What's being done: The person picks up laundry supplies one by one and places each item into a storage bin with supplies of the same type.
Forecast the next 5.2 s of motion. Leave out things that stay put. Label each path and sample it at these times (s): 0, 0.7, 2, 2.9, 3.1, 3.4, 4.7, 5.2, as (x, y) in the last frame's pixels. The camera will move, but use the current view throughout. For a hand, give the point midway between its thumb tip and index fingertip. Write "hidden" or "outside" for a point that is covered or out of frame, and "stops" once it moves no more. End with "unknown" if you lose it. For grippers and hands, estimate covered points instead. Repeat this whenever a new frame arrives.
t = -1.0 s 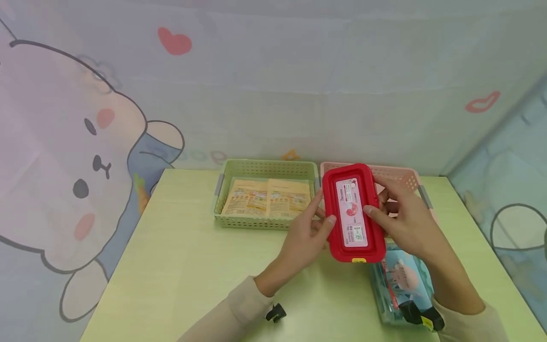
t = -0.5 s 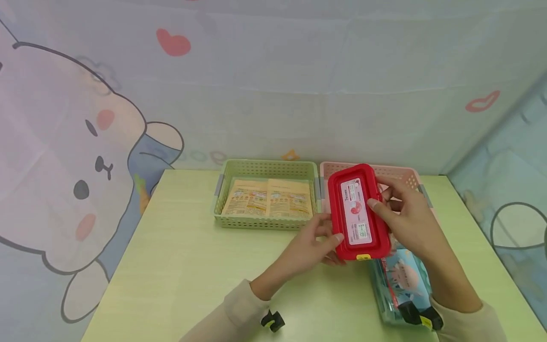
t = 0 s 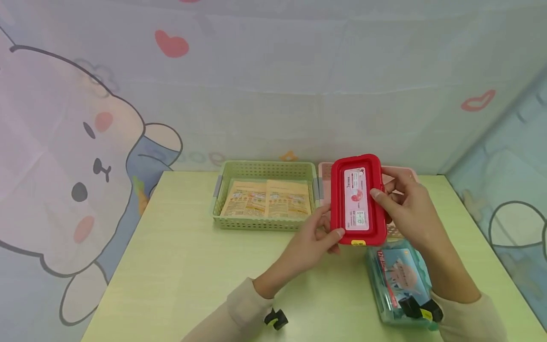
red-lidded laundry pod box: (358, 199) (352, 179) (346, 180) (343, 189) stops
left hand: (335, 214) (329, 194) (327, 191) (325, 202) stops
right hand: (366, 180) (362, 164) (355, 166) (350, 175) stops

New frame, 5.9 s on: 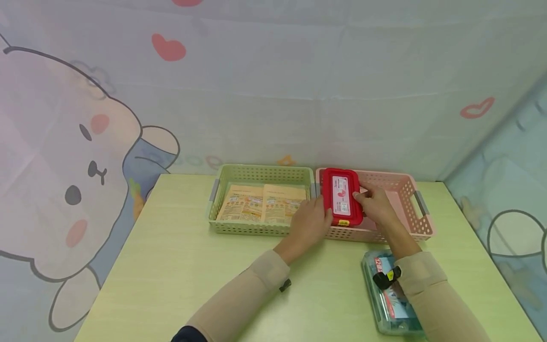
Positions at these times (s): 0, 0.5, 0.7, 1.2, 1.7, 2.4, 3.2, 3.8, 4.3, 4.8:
left hand: (322, 203) (322, 205) (322, 204) (322, 205) (324, 201) (354, 224) (371, 247) (379, 251) (395, 259) (392, 263)
right hand: (349, 185) (349, 186) (348, 186) (346, 188) (347, 196) (365, 212) (385, 227) (391, 237) (391, 244) (387, 240)

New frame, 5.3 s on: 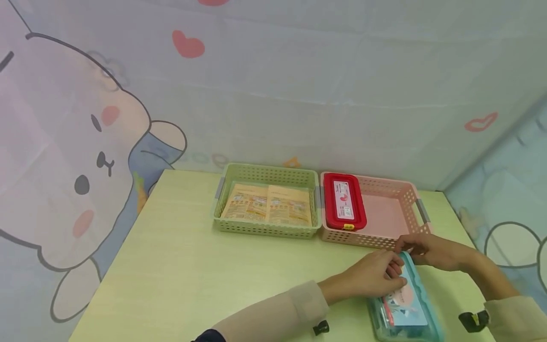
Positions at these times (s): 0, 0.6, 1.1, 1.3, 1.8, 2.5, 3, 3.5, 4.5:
teal-lidded laundry pod box: (403, 296) (389, 295) (385, 293) (380, 288) (379, 281) (373, 274) stops
left hand: (393, 267) (387, 262) (373, 263) (362, 261) (358, 253) (353, 247) (353, 247) (352, 247) (353, 254)
right hand: (393, 251) (387, 248) (377, 244) (377, 243) (388, 249) (378, 254) stops

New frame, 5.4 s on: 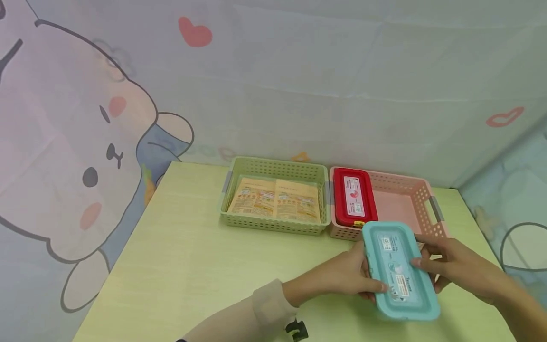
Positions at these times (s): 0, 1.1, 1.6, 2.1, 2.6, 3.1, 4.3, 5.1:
teal-lidded laundry pod box: (399, 270) (407, 247) (405, 232) (405, 219) (404, 207) (400, 201) (399, 191) (404, 188)
left hand: (377, 260) (379, 232) (376, 219) (374, 209) (373, 199) (370, 195) (370, 184) (380, 178)
right hand: (398, 244) (410, 223) (412, 211) (413, 201) (415, 192) (413, 185) (410, 175) (411, 176)

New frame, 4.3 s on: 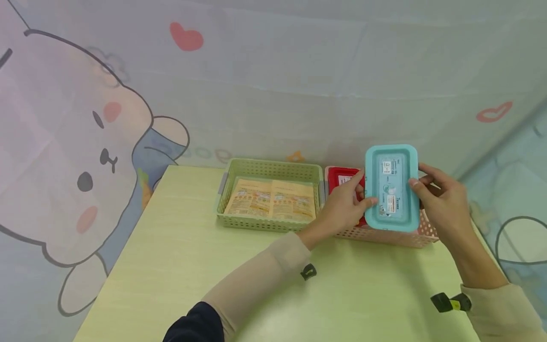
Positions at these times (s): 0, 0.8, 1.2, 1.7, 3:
teal-lidded laundry pod box: (391, 188) (397, 185) (396, 186) (393, 193) (392, 203)
left hand: (364, 182) (373, 176) (372, 178) (371, 186) (368, 196)
right hand: (402, 171) (403, 173) (403, 174) (400, 183) (396, 196)

